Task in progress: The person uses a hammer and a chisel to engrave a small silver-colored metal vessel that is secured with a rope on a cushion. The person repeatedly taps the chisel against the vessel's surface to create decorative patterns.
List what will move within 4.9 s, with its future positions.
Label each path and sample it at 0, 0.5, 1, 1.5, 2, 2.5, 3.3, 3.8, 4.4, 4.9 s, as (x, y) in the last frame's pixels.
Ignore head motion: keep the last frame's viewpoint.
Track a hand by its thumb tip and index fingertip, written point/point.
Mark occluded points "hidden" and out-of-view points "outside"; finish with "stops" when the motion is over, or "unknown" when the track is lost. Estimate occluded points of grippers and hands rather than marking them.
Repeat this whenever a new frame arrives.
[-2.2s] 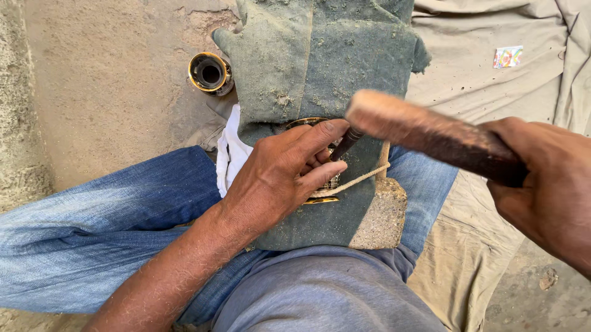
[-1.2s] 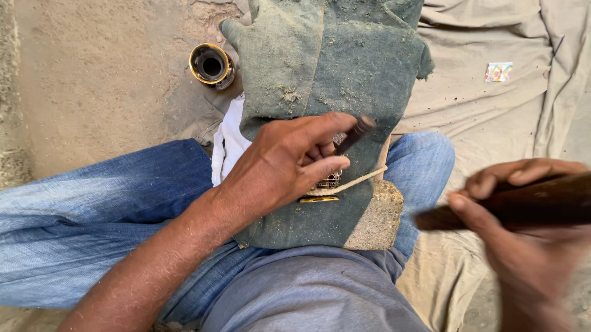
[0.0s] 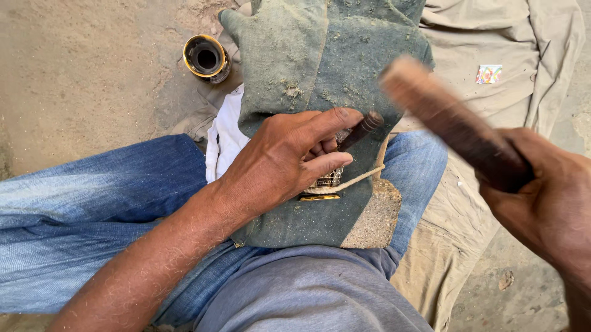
dark wooden mallet stick: (464, 131) (545, 110) (465, 156) (527, 138) (488, 172) (499, 158) (462, 216) (452, 238) (523, 272) (499, 147)
dark metal chisel: (355, 136) (359, 138) (362, 144) (365, 147) (368, 150) (368, 148) (380, 169) (379, 185) (368, 127) (349, 141)
left hand: (347, 164)/(361, 117) (349, 167)/(367, 119) (347, 172)/(370, 128) (350, 171)/(377, 126) (350, 170)/(383, 133) (356, 173)/(384, 134) (356, 188)/(400, 156) (357, 198)/(399, 180) (366, 157)/(400, 121) (347, 166)/(358, 118)
right hand: (481, 173)/(483, 141) (483, 178)/(497, 158) (478, 182)/(493, 171) (462, 186)/(481, 180) (478, 192)/(499, 185) (475, 212)/(493, 194) (426, 259)/(447, 240) (413, 258)/(434, 255) (440, 246)/(466, 242) (487, 200)/(512, 154)

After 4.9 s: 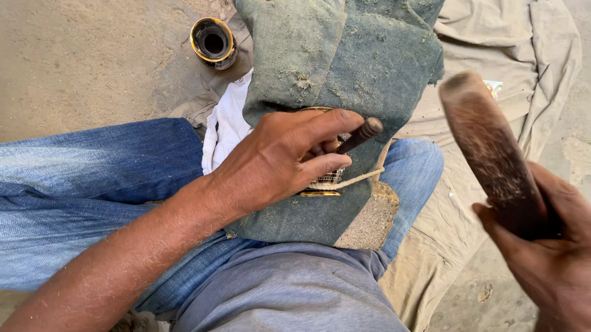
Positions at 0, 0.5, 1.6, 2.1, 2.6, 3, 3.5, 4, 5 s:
dark wooden mallet stick: (497, 161) (481, 157) (552, 165) (539, 120) (528, 134) (515, 145) (563, 150) (478, 175) (494, 190)
dark metal chisel: (354, 140) (353, 139) (362, 119) (372, 125) (374, 130) (376, 135) (378, 138) (377, 144) (378, 149)
left hand: (349, 165)/(365, 118) (346, 167)/(363, 121) (347, 148)/(366, 107) (354, 154)/(382, 106) (359, 155)/(386, 117) (358, 162)/(392, 117) (357, 167)/(393, 125) (351, 171)/(393, 131) (351, 169)/(399, 134)
right hand: (480, 213)/(509, 169) (496, 198)/(507, 168) (466, 200)/(495, 181) (499, 181)/(513, 160) (483, 179)/(504, 156) (483, 195)/(502, 177) (478, 195)/(493, 182) (479, 204)/(492, 182) (472, 206)/(489, 204)

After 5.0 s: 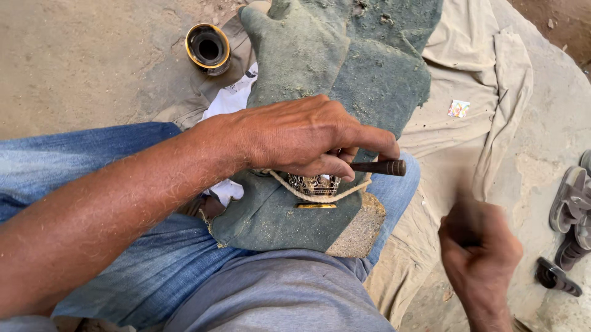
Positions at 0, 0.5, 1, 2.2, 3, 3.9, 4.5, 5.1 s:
dark wooden mallet stick: (464, 203) (521, 206) (450, 178) (530, 212) (465, 199) (533, 218) (506, 258) (511, 100)
dark metal chisel: (372, 167) (376, 145) (376, 153) (377, 163) (375, 165) (378, 166) (360, 128) (344, 132)
left hand: (347, 184)/(392, 155) (358, 168)/(381, 134) (352, 174)/(385, 143) (351, 180)/(396, 154) (346, 181)/(390, 161) (350, 179)/(395, 160) (350, 158)/(361, 123) (340, 163)/(344, 130)
right hand: (445, 217)/(459, 215) (439, 206)/(465, 195) (449, 216)/(455, 198) (450, 216)/(464, 209) (437, 223)/(454, 209) (450, 222)/(469, 216) (433, 230)/(490, 225) (461, 162)/(474, 140)

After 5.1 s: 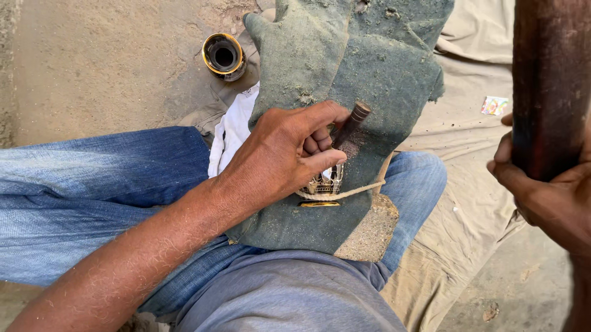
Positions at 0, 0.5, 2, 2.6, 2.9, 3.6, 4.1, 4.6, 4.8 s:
dark wooden mallet stick: (549, 88) (559, 152) (478, 143) (522, 108) (507, 83) (420, 111) (377, 137) (556, 223) (551, 130)
dark metal chisel: (348, 128) (359, 128) (368, 135) (324, 142) (320, 137) (300, 148) (289, 147) (330, 137) (340, 144)
left hand: (344, 161)/(347, 127) (350, 157)/(364, 117) (352, 161)/(377, 125) (333, 168)/(321, 143) (331, 164)/(319, 133) (306, 173)/(300, 139) (289, 172)/(289, 132) (331, 166)/(333, 119) (337, 171)/(346, 123)
right hand: (491, 160)/(505, 135) (502, 179)/(530, 151) (471, 193)/(482, 167) (490, 177)/(512, 170) (514, 133)/(528, 124) (405, 185)/(406, 157) (361, 211)/(358, 161) (493, 227)/(548, 177) (488, 205)/(521, 163)

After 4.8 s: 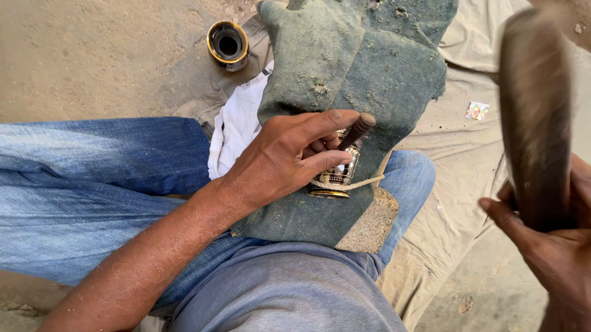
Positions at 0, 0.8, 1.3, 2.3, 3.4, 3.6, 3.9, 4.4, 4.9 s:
dark wooden mallet stick: (537, 129) (560, 186) (492, 144) (561, 160) (518, 139) (498, 151) (550, 142) (497, 155) (567, 173)
dark metal chisel: (353, 135) (361, 133) (374, 145) (371, 140) (372, 145) (371, 144) (372, 146) (372, 150) (337, 139)
left hand: (349, 161)/(360, 115) (357, 162)/(364, 125) (364, 168)/(378, 130) (362, 165)/(374, 126) (359, 168)/(376, 130) (360, 169)/(377, 127) (360, 169)/(379, 129) (359, 170)/(379, 134) (339, 166)/(340, 127)
right hand: (481, 197)/(511, 159) (526, 197)/(557, 163) (502, 197)/(505, 162) (502, 191)/(510, 190) (494, 192)/(511, 166) (489, 189)/(505, 170) (487, 190)/(503, 183) (496, 199)/(511, 178) (504, 190)/(538, 161)

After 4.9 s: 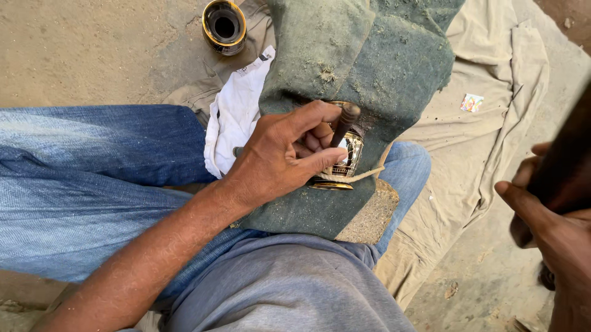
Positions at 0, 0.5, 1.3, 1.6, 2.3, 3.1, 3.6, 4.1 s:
dark wooden mallet stick: (565, 166) (590, 70) (563, 131) (523, 151) (579, 122) (549, 144) outside outside
dark metal chisel: (342, 128) (342, 127) (363, 136) (372, 146) (375, 134) (369, 129) stops
left hand: (343, 156)/(345, 116) (345, 156)/(344, 115) (355, 163)/(369, 117) (359, 168)/(381, 133) (359, 162)/(378, 120) (359, 155)/(373, 111) stops
right hand: (503, 182)/(537, 154) (542, 146)/(551, 151) (519, 183)/(531, 154) (507, 190)/(529, 170) (531, 193)/(533, 173) (542, 186)/(552, 172) (538, 176)/(546, 177) (523, 172)/(555, 159)

